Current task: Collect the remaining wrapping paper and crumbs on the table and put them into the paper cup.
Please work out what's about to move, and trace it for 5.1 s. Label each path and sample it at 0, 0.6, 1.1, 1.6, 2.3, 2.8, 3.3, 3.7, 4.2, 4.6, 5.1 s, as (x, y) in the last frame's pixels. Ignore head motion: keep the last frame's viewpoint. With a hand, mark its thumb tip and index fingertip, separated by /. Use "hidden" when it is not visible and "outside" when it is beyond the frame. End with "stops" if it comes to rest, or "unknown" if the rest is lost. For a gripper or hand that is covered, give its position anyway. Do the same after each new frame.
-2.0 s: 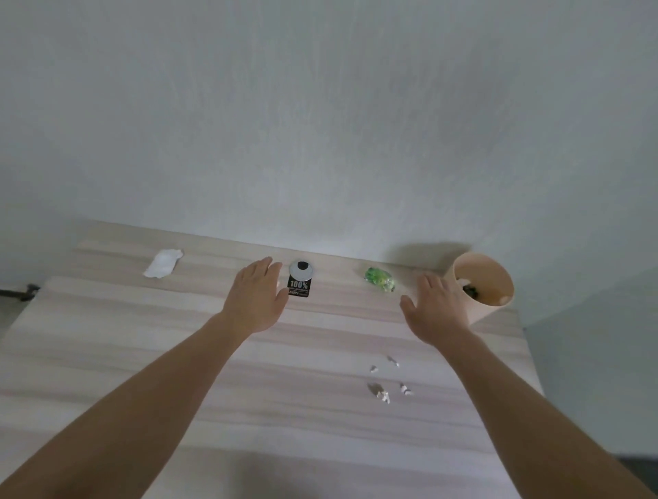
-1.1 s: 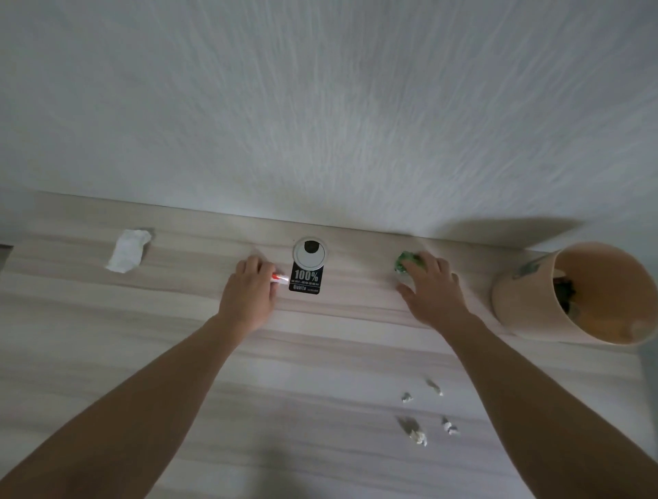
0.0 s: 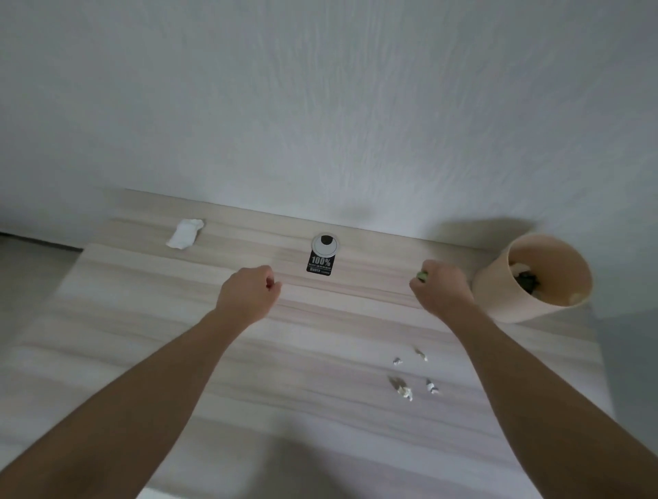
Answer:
red and white wrapper: (269, 282) (205, 290) hidden hidden (224, 259) (293, 301) (353, 347) (383, 364) hidden hidden hidden
green wrapper: (422, 277) (368, 269) (323, 269) (289, 268) (346, 300) hidden hidden hidden hidden (449, 394) (431, 404)
white paper wrapper: (185, 234) (185, 234) (185, 234) (196, 230) (226, 255) (296, 297) (357, 342) (387, 357) (397, 359) (393, 359) (379, 358)
left hand: (277, 279)/(271, 286) (208, 284)/(205, 262) (163, 253)/(162, 220) (189, 239)/(196, 229) (229, 260)/(221, 261) (299, 301)/(298, 297) (355, 346)/(362, 331) (385, 364)/(395, 345) (396, 367)/(394, 363) (391, 361)/(392, 357) (373, 356)/(379, 352)
right hand: (420, 280)/(427, 286) (366, 269)/(367, 257) (291, 265)/(289, 249) (296, 273)/(295, 259) (348, 301)/(350, 281) (429, 344)/(426, 317) (444, 386)/(445, 356) (444, 402)/(436, 373) (441, 400)/(433, 393) (447, 391)/(445, 395) (418, 398)/(422, 403)

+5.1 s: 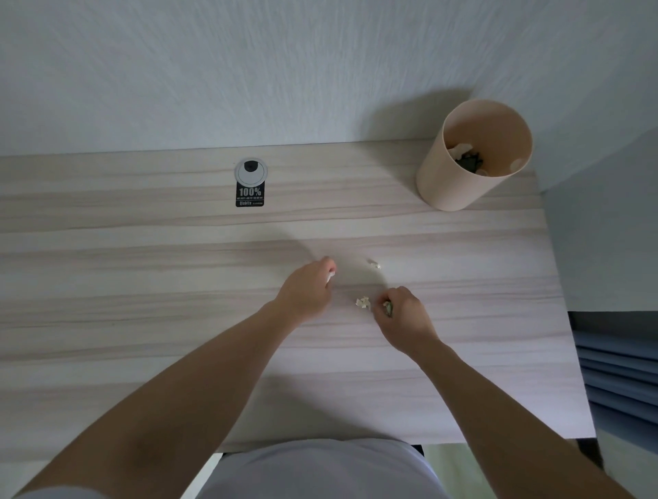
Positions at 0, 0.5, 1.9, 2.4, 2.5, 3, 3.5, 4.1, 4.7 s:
red and white wrapper: hidden hidden hidden hidden hidden (336, 272) (356, 261) (354, 220) (491, 131)
white paper wrapper: (330, 277) (321, 280) (372, 264) (364, 264) (358, 269) (339, 270) (357, 262) (356, 223) (509, 122)
left hand: (324, 276)/(330, 272) (315, 282)/(321, 277) (377, 267)/(375, 262) (367, 262)/(362, 267) (360, 267)/(358, 273) (358, 276)/(326, 290) (365, 283)/(338, 304) (372, 269)/(338, 276) (569, 142)/(549, 149)
right hand: (374, 304)/(379, 308) (360, 297)/(375, 300) (379, 305)/(382, 306) (395, 296)/(399, 302) (398, 297)/(395, 300) (397, 297)/(412, 313) (475, 329)/(488, 348) (621, 325)/(632, 343) outside

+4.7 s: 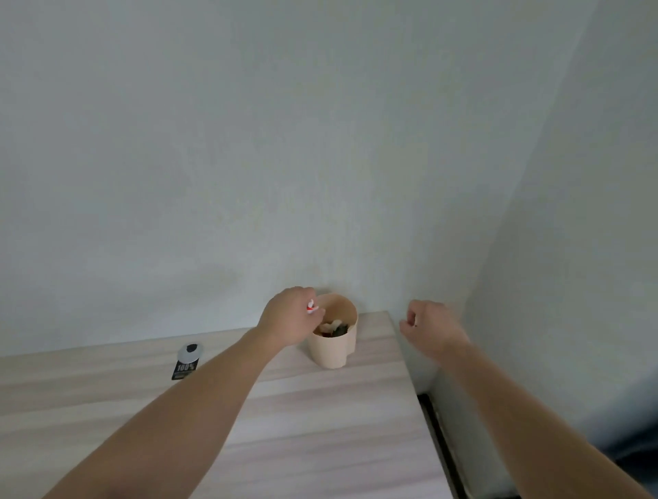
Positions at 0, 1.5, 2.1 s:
red and white wrapper: (311, 309) (317, 327) (317, 327)
white paper wrapper: (311, 303) (332, 326) (332, 326)
left hand: (317, 310)/(305, 314) (319, 283)/(315, 275) (231, 301)/(226, 287)
right hand: (404, 319)/(412, 326) (397, 305)/(404, 308) (333, 288)/(334, 286)

